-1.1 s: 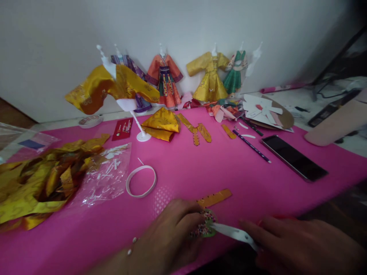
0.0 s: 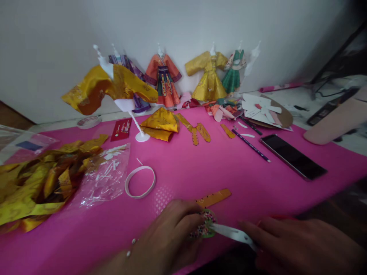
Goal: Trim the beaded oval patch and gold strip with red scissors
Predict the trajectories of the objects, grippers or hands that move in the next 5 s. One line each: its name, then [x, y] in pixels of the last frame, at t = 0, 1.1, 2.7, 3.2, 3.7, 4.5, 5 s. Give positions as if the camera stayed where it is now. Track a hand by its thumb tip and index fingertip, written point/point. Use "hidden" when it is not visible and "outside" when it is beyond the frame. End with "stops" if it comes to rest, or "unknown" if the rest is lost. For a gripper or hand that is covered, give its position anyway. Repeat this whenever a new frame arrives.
beaded oval patch: [203, 225] [184, 197] [177, 190] stops
red-handled scissors: [249, 240] [247, 218] [244, 220] [243, 220] [243, 219] stops
left hand: [201, 232]/[208, 223] [182, 201]/[188, 192] [201, 235]/[207, 228] [201, 236]/[208, 228] [201, 235]/[209, 227] [200, 235]/[208, 227] [195, 232]/[208, 224]
right hand: [271, 243]/[246, 241] [265, 224]/[245, 224] [260, 225]/[239, 222] [259, 226]/[239, 223] [259, 224]/[241, 221] [258, 224]/[239, 221] [260, 225]/[243, 224]

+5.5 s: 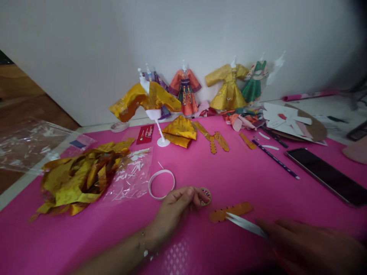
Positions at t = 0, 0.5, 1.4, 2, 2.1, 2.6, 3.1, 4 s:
red-handled scissors: [265, 235] [263, 235] [264, 241] stops
left hand: [195, 186]/[198, 210] [197, 190]/[196, 199] [196, 189]/[192, 200] [192, 203]/[204, 193] [195, 202]/[201, 193] [196, 207]/[200, 194] [192, 213]/[210, 207] [203, 203]/[207, 205]

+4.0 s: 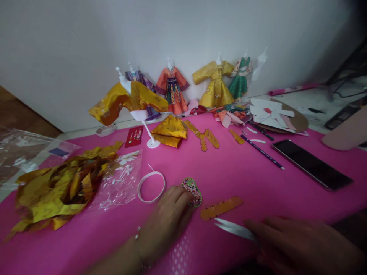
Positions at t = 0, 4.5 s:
red-handled scissors: [251, 235] [260, 220]
left hand: [194, 203]/[197, 204] [187, 197]/[188, 182]
right hand: [275, 239]/[257, 243] [275, 224]/[257, 226]

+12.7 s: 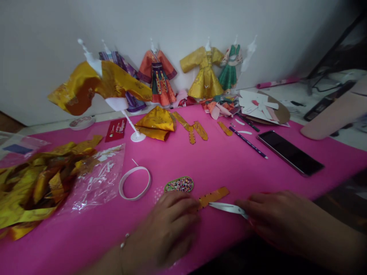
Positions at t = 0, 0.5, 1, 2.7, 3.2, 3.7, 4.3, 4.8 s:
beaded oval patch: [179, 186] [179, 186] [179, 186] [203, 232] [209, 237] [212, 241] stops
red-handled scissors: [243, 212] [243, 213] [243, 213] [239, 220] [232, 219] [236, 225] [234, 225] [233, 228]
left hand: [191, 228]/[205, 222] [191, 237]/[207, 227] [192, 238]/[208, 227] [198, 256]/[195, 216] [202, 274]/[202, 222] outside/[214, 237] outside/[214, 235] outside/[214, 243]
right hand: [256, 217]/[237, 214] [257, 216]/[239, 214] [259, 217]/[240, 216] [249, 244]/[226, 217] [238, 239]/[220, 217] [238, 237]/[224, 222] [233, 243]/[221, 224] [235, 245]/[220, 227]

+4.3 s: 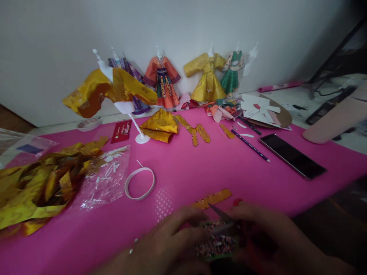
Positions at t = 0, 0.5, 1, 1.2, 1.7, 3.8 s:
left hand: outside/[217, 234] outside/[217, 242] outside/[216, 239] outside/[216, 237] outside/[227, 238] outside/[216, 239]

